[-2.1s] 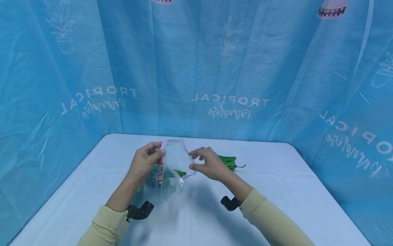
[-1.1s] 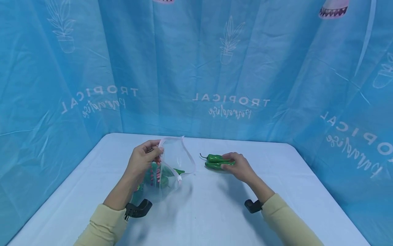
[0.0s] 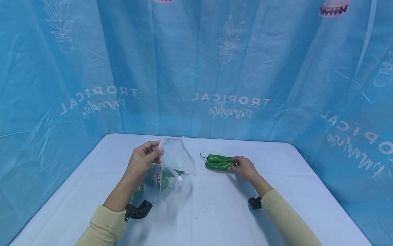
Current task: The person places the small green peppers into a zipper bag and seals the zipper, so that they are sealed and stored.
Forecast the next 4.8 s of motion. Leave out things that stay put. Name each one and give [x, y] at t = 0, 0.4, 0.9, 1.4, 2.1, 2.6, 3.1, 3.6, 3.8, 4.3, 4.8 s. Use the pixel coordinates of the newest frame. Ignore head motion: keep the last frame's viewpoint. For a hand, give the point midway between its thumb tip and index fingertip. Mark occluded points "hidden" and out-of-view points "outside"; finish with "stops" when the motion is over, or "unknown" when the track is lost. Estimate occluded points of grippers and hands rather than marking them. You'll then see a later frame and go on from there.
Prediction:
curved green pepper: [220, 166] [221, 166] [224, 167] [222, 166] [216, 162] [207, 162] [195, 162] [187, 163] [184, 163] [177, 165] [172, 168]
right hand: [226, 164] [226, 166] [229, 167] [228, 165] [222, 163] [212, 161] [203, 160] [195, 161] [192, 161] [184, 162] [176, 163]

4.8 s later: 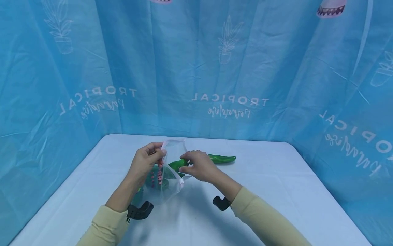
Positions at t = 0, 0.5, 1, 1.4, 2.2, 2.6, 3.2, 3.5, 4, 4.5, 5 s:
left hand: [162, 148] [162, 147] [157, 143] [156, 140] [157, 142] [157, 142] [158, 143] stops
right hand: [176, 163] [178, 160] [196, 155] [211, 152] [223, 155] [223, 155] [222, 158] stops

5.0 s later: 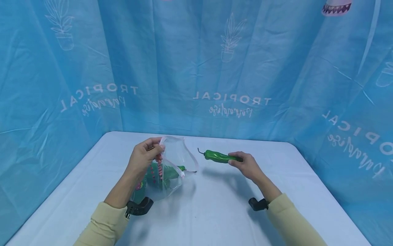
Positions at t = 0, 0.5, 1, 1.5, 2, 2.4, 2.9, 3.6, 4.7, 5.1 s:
clear zipper bag with pink print: [162, 173] [163, 174] [163, 174] [163, 174] [163, 174] [163, 174] [162, 174] [160, 173] [154, 182] [154, 182]
straight green pepper: [220, 157] [218, 156] [208, 158] [195, 159] [184, 161] [177, 162] [171, 163] hidden hidden hidden
left hand: [161, 143] [161, 144] [162, 144] [162, 144] [162, 144] [162, 144] [162, 144] [159, 141] [177, 157] [177, 158]
right hand: [223, 158] [222, 157] [212, 157] [199, 158] [188, 159] [181, 159] [176, 159] [194, 157] [204, 173] [199, 183]

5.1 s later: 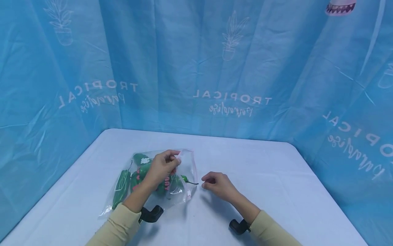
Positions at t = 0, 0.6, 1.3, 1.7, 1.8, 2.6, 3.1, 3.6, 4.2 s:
curved green pepper: [171, 178] [171, 179] [170, 179] [171, 178] [171, 178] [163, 176] hidden hidden hidden
left hand: [177, 157] [175, 156] [173, 154] [173, 154] [173, 154] [176, 154] [176, 153] [179, 157] [175, 178]
right hand: [198, 182] [193, 185] [193, 185] [194, 184] [193, 183] [180, 174] [190, 170] [197, 173] [199, 180]

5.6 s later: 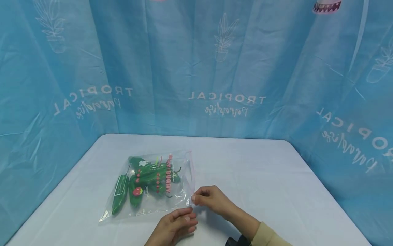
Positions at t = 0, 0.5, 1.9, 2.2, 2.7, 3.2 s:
right hand: [189, 198] [186, 200] [183, 185] stops

